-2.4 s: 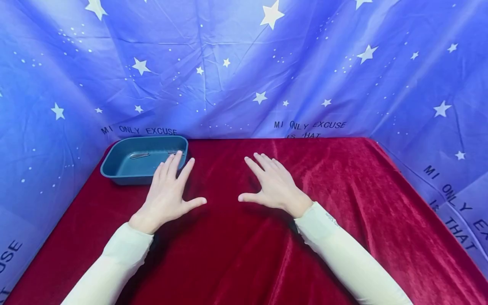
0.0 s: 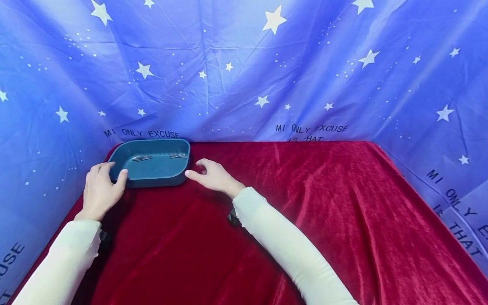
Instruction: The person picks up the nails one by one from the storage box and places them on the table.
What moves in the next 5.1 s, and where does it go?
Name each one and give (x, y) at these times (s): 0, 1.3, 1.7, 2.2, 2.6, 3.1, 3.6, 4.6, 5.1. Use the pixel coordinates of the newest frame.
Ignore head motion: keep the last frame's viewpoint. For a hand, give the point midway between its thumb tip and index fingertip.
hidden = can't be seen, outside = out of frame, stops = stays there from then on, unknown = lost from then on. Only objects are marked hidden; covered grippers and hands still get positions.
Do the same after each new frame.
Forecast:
teal plastic storage box: (149, 163) (148, 163) (147, 163) (147, 163) (149, 164) (153, 163) (156, 164) (163, 164) (165, 164)
left hand: (123, 168) (113, 172) (112, 171) (113, 171) (113, 172) (117, 173) (121, 173) (127, 173) (131, 174)
right hand: (197, 168) (190, 167) (190, 167) (190, 168) (192, 169) (196, 169) (200, 169) (206, 169) (209, 169)

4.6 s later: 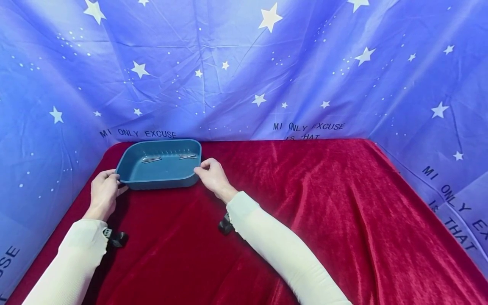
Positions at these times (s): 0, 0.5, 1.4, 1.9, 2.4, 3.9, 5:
teal plastic storage box: (159, 164) (162, 164) (167, 164) (170, 165) (175, 164) (185, 165) (193, 165)
left hand: (124, 173) (127, 174) (133, 174) (136, 174) (141, 174) (150, 175) (158, 173)
right hand: (204, 169) (207, 169) (212, 169) (216, 169) (220, 169) (230, 170) (238, 170)

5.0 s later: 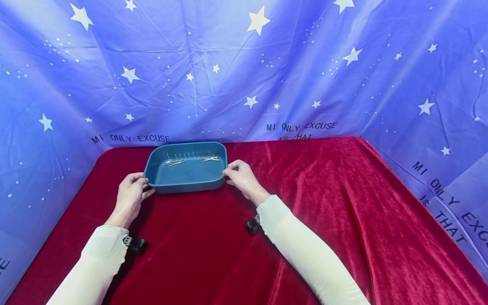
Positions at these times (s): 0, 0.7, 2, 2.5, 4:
teal plastic storage box: (186, 168) (189, 167) (197, 168) (200, 168) (210, 168)
left hand: (151, 178) (154, 178) (162, 178) (165, 179) (176, 179)
right hand: (232, 172) (234, 171) (242, 171) (245, 171) (256, 172)

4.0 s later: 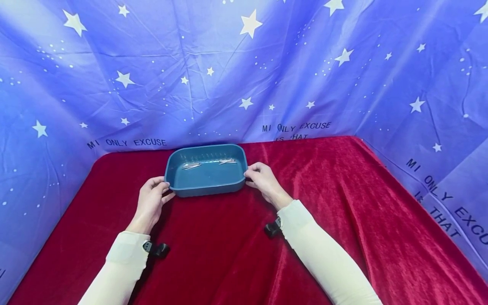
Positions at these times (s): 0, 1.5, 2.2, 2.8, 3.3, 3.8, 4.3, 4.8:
teal plastic storage box: (207, 170) (218, 171) (224, 171) (227, 170) (231, 171) (235, 171) stops
left hand: (172, 182) (185, 181) (191, 181) (194, 181) (197, 182) (201, 182) stops
right hand: (252, 173) (265, 173) (271, 173) (274, 173) (278, 173) (281, 173) stops

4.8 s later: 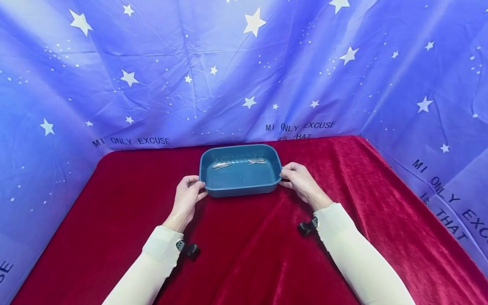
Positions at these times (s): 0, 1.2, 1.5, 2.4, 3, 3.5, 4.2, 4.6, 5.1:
right hand: (287, 173) (288, 173) (288, 173) (288, 172) (278, 154) (257, 149) (238, 153) (233, 156) (228, 161)

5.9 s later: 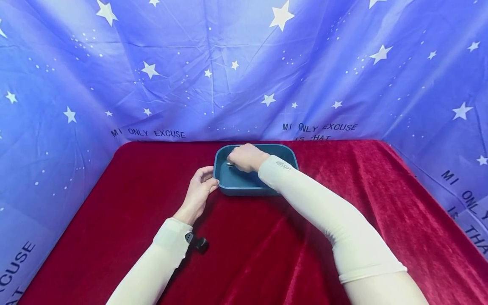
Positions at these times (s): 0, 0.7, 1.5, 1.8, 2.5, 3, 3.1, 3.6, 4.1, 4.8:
thin silver nail: hidden hidden hidden hidden hidden hidden hidden hidden (236, 161) (259, 151)
right hand: (241, 165) (243, 166) (239, 177) (235, 184) (244, 176) (245, 178) (245, 177) (242, 174) (246, 166) (268, 153)

